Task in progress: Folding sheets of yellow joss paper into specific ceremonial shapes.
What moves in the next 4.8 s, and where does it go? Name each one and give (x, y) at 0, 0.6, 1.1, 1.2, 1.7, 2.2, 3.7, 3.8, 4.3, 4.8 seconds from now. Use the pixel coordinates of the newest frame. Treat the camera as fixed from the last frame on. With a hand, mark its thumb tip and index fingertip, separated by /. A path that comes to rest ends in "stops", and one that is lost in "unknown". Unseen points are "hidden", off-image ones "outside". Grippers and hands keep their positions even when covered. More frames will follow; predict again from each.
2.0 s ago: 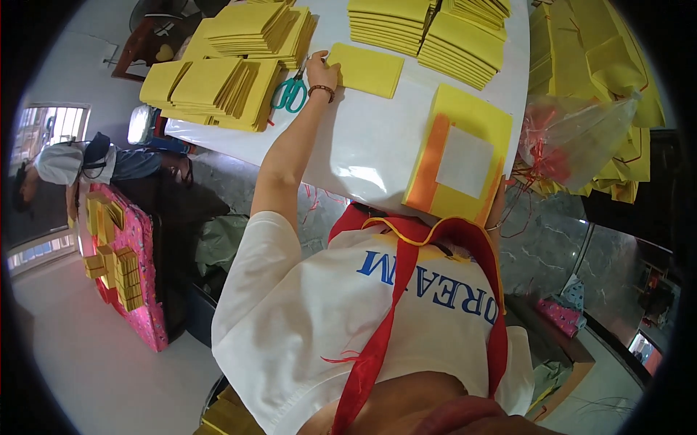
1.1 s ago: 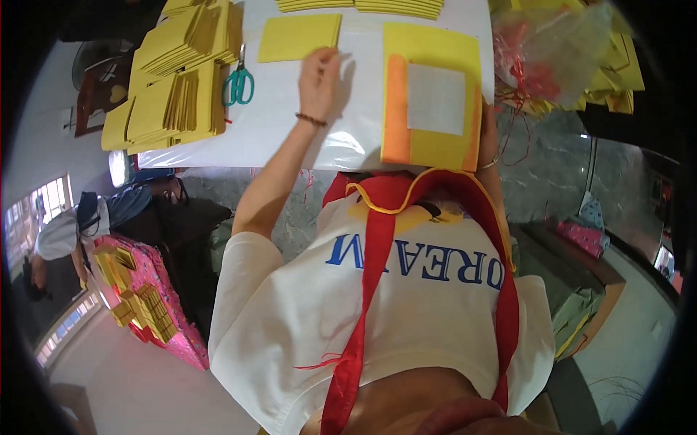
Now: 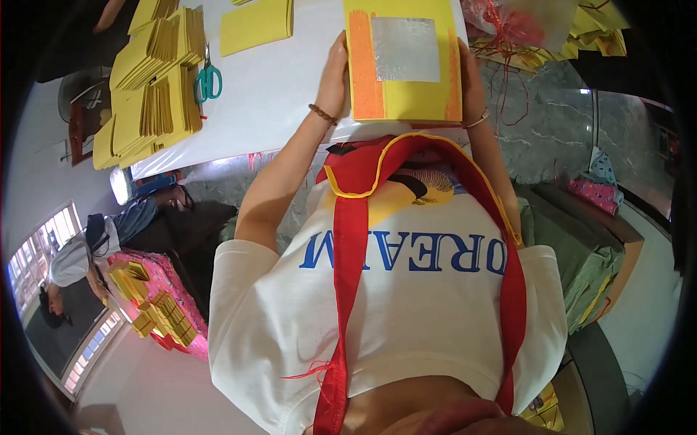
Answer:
stack of unfolded yellow joss paper: (403, 54) (396, 40) stops
yellow joss paper sheaf with silver foil: (404, 48) (405, 49) (403, 49) (402, 49) (404, 48) (405, 48) (407, 74) (404, 79) (402, 63) (401, 61)
left hand: (346, 49)/(347, 29) (380, 115)/(386, 98) (376, 97)/(374, 96) (378, 95)/(377, 94) (377, 83)/(377, 87) (376, 82)/(378, 84) (352, 100)/(379, 91) (359, 110)/(376, 97) (364, 63)/(364, 62) (363, 55)/(356, 51)
right hand: (472, 57)/(453, 40) (473, 84)/(444, 83) (472, 82)/(444, 84) (471, 81)/(444, 84) (451, 93)/(444, 82) (445, 101)/(445, 80) (458, 113)/(450, 98) (452, 124)/(445, 109) (443, 79)/(448, 59) (438, 75)/(443, 58)

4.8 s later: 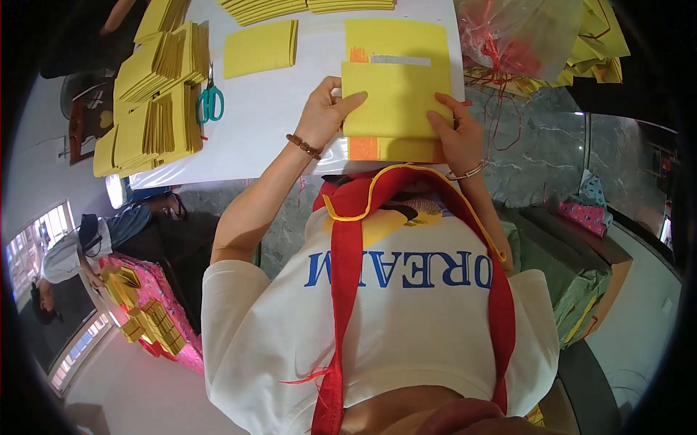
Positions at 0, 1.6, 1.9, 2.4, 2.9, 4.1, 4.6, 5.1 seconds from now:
yellow joss paper sheaf with silver foil: (396, 100) (395, 97) (268, 35) (263, 48) (266, 46) (259, 45) stops
left hand: (360, 94)/(354, 88) (402, 127)/(414, 98) (264, 54)/(275, 23) (265, 68)/(274, 44) (268, 69)/(275, 41) (380, 131)/(378, 129) (380, 123)/(378, 123) (379, 126)/(383, 120)
right hand: (431, 114)/(437, 97) (477, 131)/(469, 99) (456, 141)/(459, 109) (446, 141)/(450, 119) (452, 137)/(453, 114) (461, 117)/(437, 112) (457, 115)/(442, 100) (435, 126)/(436, 108)

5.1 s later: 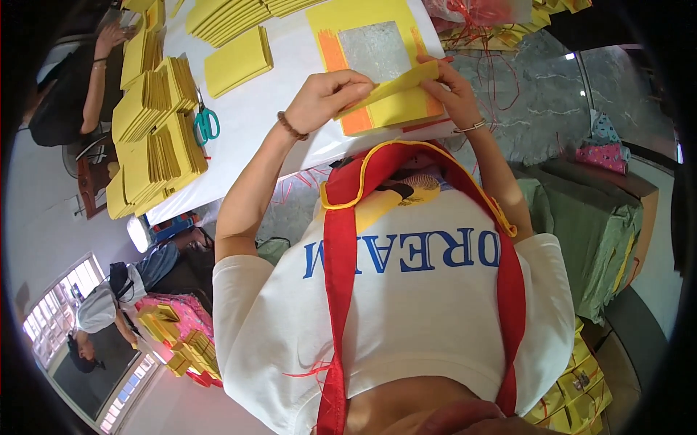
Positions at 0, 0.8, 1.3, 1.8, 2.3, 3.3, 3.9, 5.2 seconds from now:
yellow joss paper sheaf with silver foil: (374, 52) (376, 79) (373, 62) (372, 61) (371, 64) (315, 37) (236, 58) (232, 59)
left hand: (365, 96)/(368, 91) (343, 119)/(353, 103) (342, 73)/(343, 68) (334, 66)/(325, 62) (391, 83)/(388, 52) (329, 50)/(335, 22) (232, 71)/(241, 50) (379, 122)/(390, 97)
right hand: (422, 86)/(418, 69) (429, 113)/(416, 99) (414, 73)/(414, 52) (414, 68)/(412, 52) (412, 67)/(410, 52) (452, 64)/(439, 42) (448, 68)/(433, 57) (425, 76)/(420, 65)

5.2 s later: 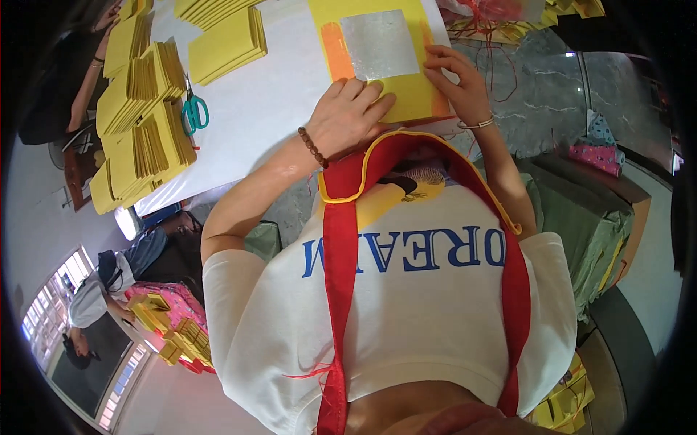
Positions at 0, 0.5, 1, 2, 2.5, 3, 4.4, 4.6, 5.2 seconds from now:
yellow joss paper sheaf with silver foil: (378, 45) (378, 46) (378, 45) (381, 50) (380, 63) (372, 55) (371, 57) (370, 51) (219, 42)
left hand: (381, 119)/(395, 94) (378, 94)/(375, 90) (374, 89)/(372, 92) (328, 91)/(354, 69) (340, 96)/(330, 99) (338, 71)/(340, 69) (391, 91)/(388, 52) (380, 75)/(387, 44) (217, 58)/(222, 32)
right hand: (432, 72)/(427, 61) (441, 64)/(427, 63) (443, 63)/(427, 60) (437, 81)/(434, 64) (421, 86)/(420, 71) (410, 64)/(410, 47) (412, 103)/(404, 73) (458, 58)/(437, 44) (444, 72)/(439, 60)

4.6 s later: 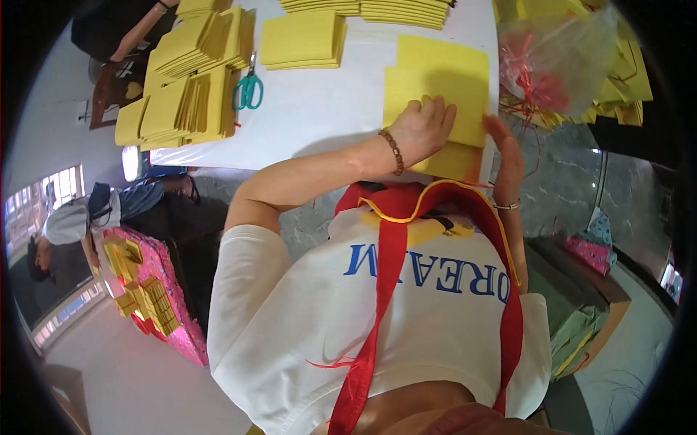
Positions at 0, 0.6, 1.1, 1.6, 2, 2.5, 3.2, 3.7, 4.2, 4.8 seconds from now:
yellow joss paper sheaf with silver foil: (435, 107) (302, 36) stops
left hand: (433, 129)/(449, 105) (291, 49)/(306, 28) (297, 66)/(316, 38) (299, 68)/(317, 36) (373, 108)/(388, 88) (415, 163)/(422, 155) (411, 133)/(410, 137) (410, 134)/(412, 136) (423, 153)/(433, 141) (418, 170)/(449, 157)
right hand: (503, 139)/(489, 120) (485, 145)/(484, 133) (481, 147)/(481, 135) (484, 144)/(485, 131) (474, 141)/(472, 132) (480, 138)/(470, 129) (495, 140)/(473, 130) (474, 150)/(472, 130) (475, 146)/(471, 131) (476, 141)/(469, 130)

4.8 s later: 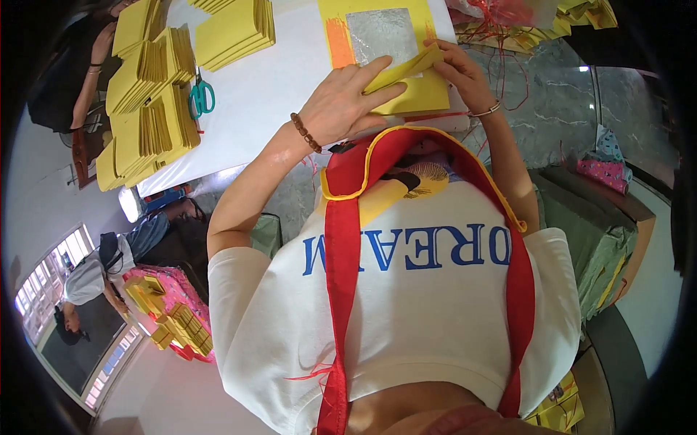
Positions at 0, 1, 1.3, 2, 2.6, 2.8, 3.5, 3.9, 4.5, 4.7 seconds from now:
yellow joss paper sheaf with silver foil: (381, 40) (382, 40) (381, 39) (381, 39) (386, 39) (383, 39) (385, 58) (385, 49) stops
left hand: (378, 114)/(406, 89) (378, 117)/(398, 84) (377, 108)/(389, 85) (369, 91)/(371, 88) (372, 103)/(375, 64) (349, 79)/(356, 53) (351, 94)/(356, 79) (353, 60)/(354, 58) (346, 48)/(339, 41) (340, 36)/(317, 7)
right hand: (437, 66)/(426, 58) (438, 65)/(428, 57) (439, 64)/(428, 57) (448, 74)/(429, 55) (434, 69)/(428, 51) (434, 69)/(428, 56) (430, 93)/(422, 72) (425, 60)/(426, 35) (421, 56)/(421, 36) (421, 55)/(422, 36)

